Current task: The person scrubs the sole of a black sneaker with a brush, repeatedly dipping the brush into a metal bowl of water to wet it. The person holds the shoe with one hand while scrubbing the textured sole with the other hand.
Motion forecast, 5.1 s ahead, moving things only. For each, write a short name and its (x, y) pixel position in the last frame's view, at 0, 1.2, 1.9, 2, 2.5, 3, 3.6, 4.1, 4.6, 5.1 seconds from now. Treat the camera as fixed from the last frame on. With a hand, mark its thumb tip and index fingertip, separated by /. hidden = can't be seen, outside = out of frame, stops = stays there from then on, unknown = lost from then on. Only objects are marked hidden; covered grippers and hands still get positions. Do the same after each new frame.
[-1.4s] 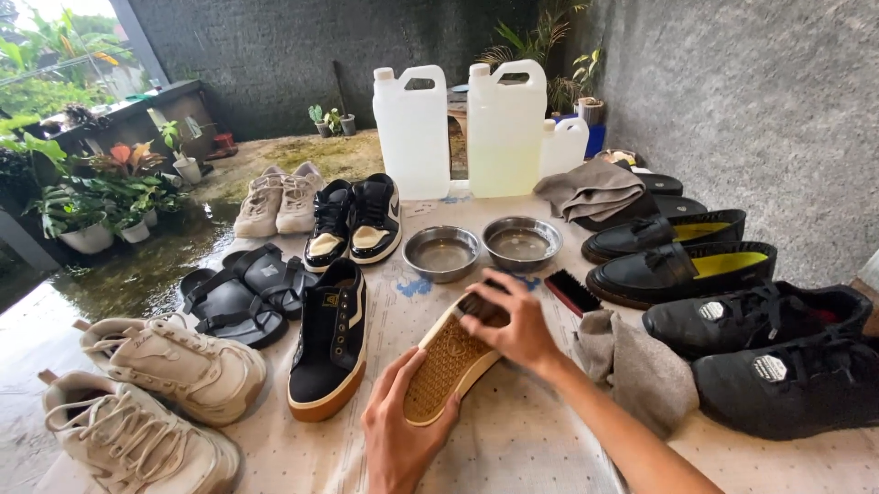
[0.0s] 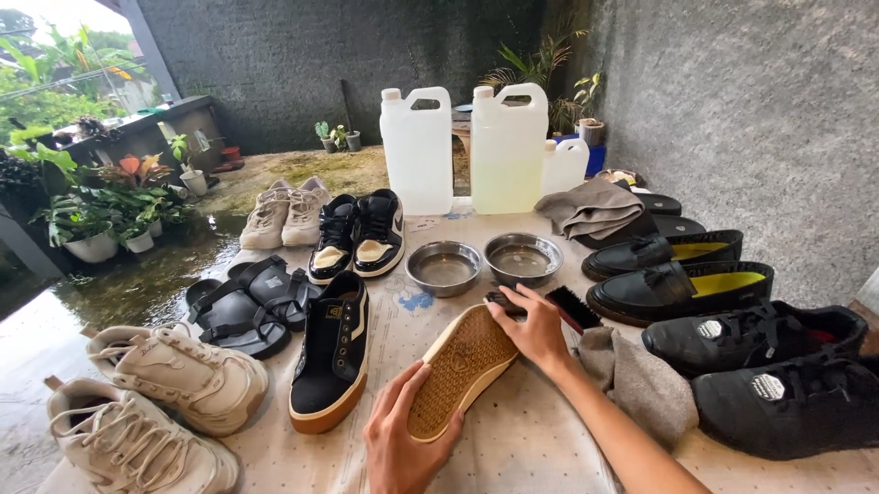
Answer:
black sneaker with tan gum sole: (460, 368) (450, 365) (441, 367) (447, 364) (446, 363) (442, 362) (439, 365) (443, 363) stops
dark scrubbing brush: (508, 303) (497, 319) (476, 345) (498, 325) (504, 323) (494, 328) (475, 351) (504, 324) (516, 314) (516, 311)
left hand: (457, 412)/(428, 365) (450, 402)/(420, 361) (446, 395)/(416, 361) stops
right hand: (491, 306)/(502, 289) (481, 328)/(490, 301) (459, 359)/(462, 323) (478, 336)/(491, 307) (482, 328)/(497, 304) (472, 336)/(485, 311) (458, 364)/(460, 327) (487, 339)/(492, 310) (500, 320)/(506, 298) (497, 310)/(505, 297)

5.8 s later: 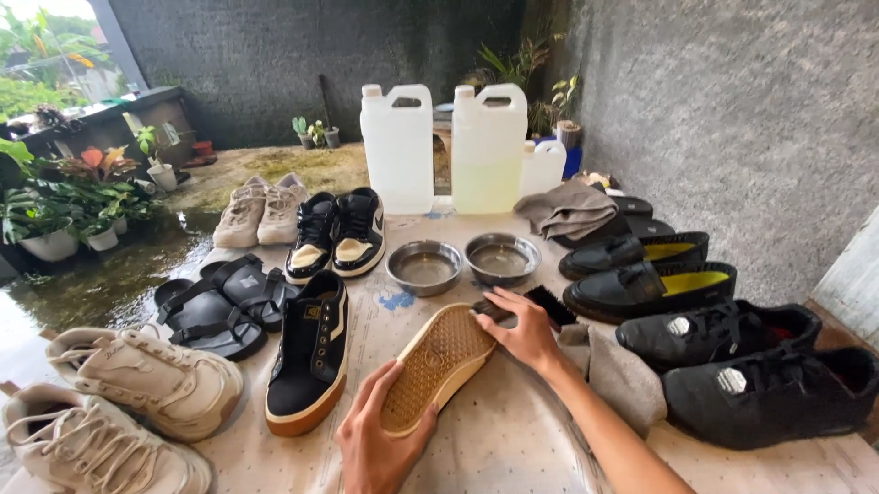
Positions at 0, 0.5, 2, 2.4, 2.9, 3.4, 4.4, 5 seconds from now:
black sneaker with tan gum sole: (435, 365) (438, 365) (434, 382) (435, 381) (427, 387) (429, 378) stops
dark scrubbing brush: (496, 309) (499, 305) (458, 320) (461, 319) (444, 334) (462, 326) (465, 321) (459, 327)
right hand: (479, 318)/(485, 294) (481, 310)/(493, 295) (439, 334)/(446, 296) (438, 334)/(447, 299) (428, 360)/(426, 320) (447, 348)/(449, 309) (447, 348)/(447, 309) (450, 360)/(439, 323)

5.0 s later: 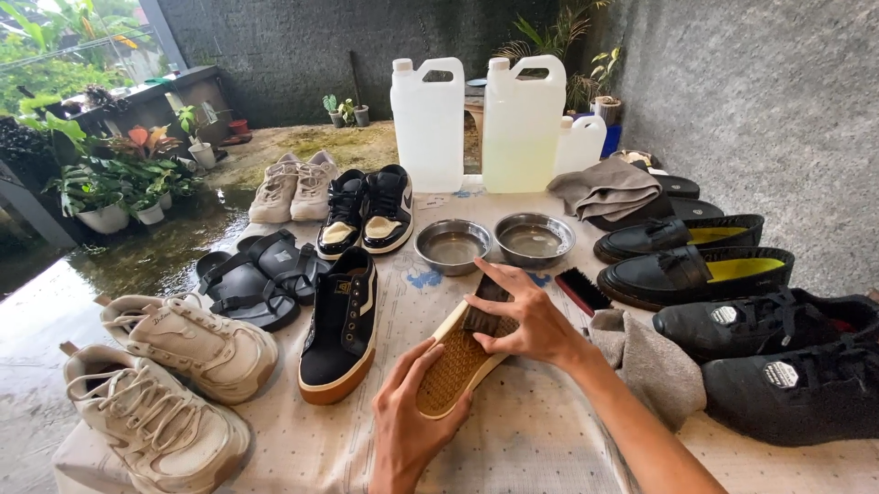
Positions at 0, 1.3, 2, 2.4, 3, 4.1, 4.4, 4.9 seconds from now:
dark scrubbing brush: (488, 306) (500, 308) (502, 313) (503, 315) (502, 313) (501, 315) stops
right hand: (477, 339)/(467, 301) (490, 340)/(478, 307) (492, 350)/(476, 316) (495, 352)/(477, 321) (494, 347)/(479, 315) (495, 348)/(479, 319) (492, 343)/(479, 307) (486, 351)/(477, 310)

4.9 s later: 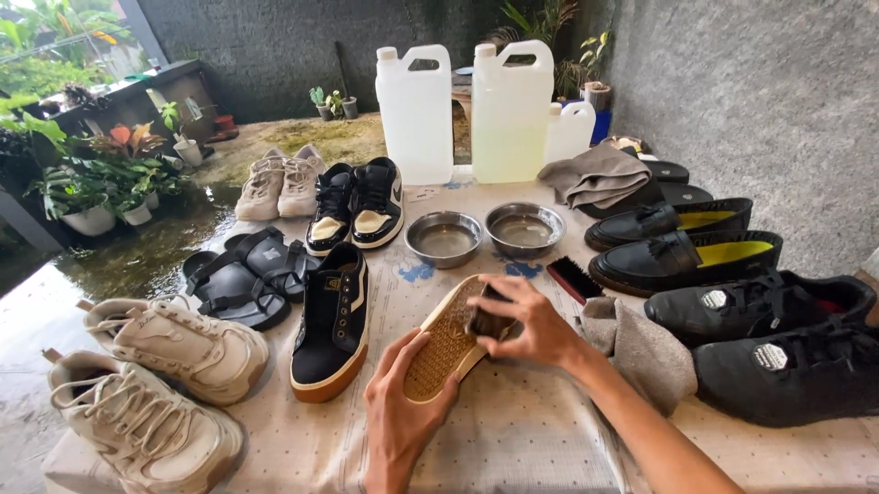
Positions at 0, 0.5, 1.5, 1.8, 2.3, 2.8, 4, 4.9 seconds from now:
dark scrubbing brush: (493, 312) (489, 292) (482, 294) (490, 298) (480, 288) (486, 307) (481, 291) (506, 291)
right hand: (478, 342)/(468, 302) (469, 316)/(464, 278) (470, 325)/(455, 291) (478, 329)/(460, 295) (463, 321)/(452, 283) (481, 343)/(461, 309) (469, 320)/(456, 286) (484, 310)/(485, 278)

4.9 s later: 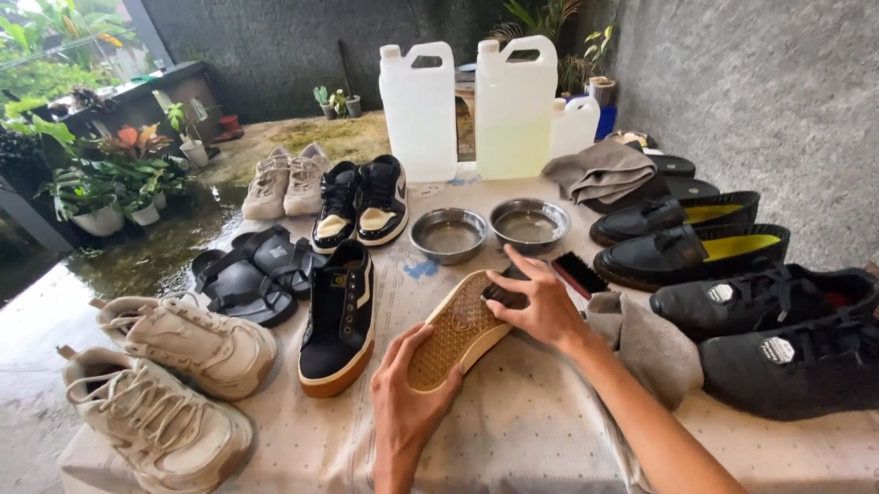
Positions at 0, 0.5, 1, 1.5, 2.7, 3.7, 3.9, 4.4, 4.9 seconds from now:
dark scrubbing brush: (510, 285) (493, 302) (490, 292) (502, 307) (492, 294) (480, 300) (485, 298) (485, 305) (478, 300)
right hand: (488, 305)/(489, 273) (478, 331)/(466, 299) (478, 324)/(463, 293) (497, 343)/(475, 316) (482, 325)/(465, 295) (468, 333)/(453, 301) (473, 333)/(458, 300) (479, 340)/(459, 308) (465, 330)/(452, 299)

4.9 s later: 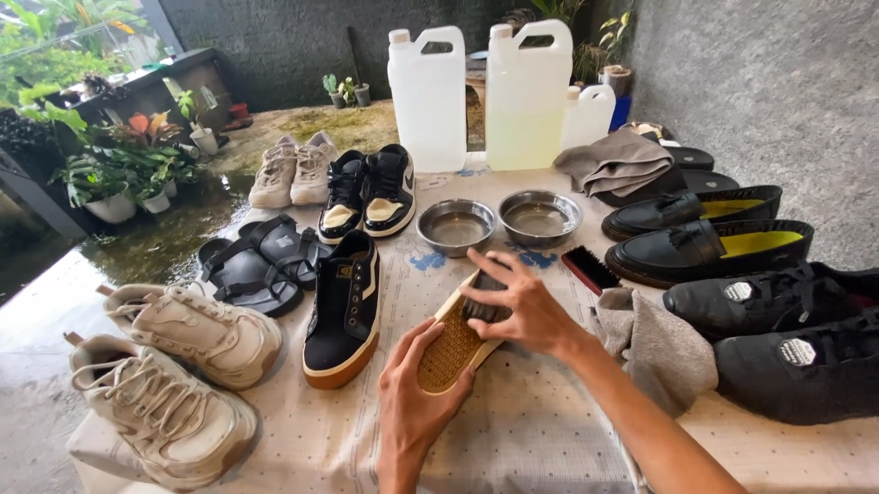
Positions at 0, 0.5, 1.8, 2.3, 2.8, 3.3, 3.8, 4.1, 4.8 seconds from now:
dark scrubbing brush: (485, 295) (491, 298) (486, 303) (494, 277) (477, 290) (493, 295) (498, 281) (506, 290) (502, 281)
right hand: (471, 326)/(459, 293) (482, 332)/(464, 299) (474, 340)/(461, 301) (474, 294)/(474, 263) (456, 311)/(453, 276) (476, 319)/(469, 283) (476, 301)/(478, 269) (493, 322)/(478, 289) (489, 308)/(475, 279)

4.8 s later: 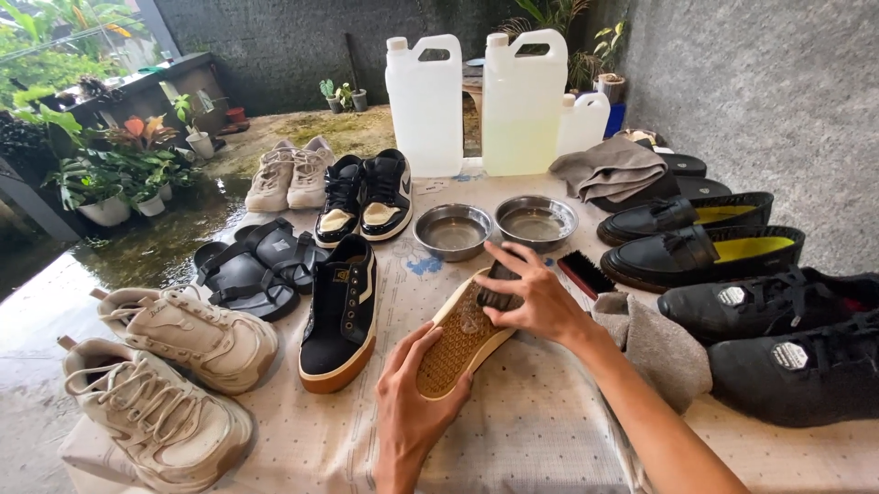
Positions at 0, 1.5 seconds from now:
dark scrubbing brush: (500, 284) (507, 301)
right hand: (488, 311)/(473, 282) (499, 334)/(479, 303)

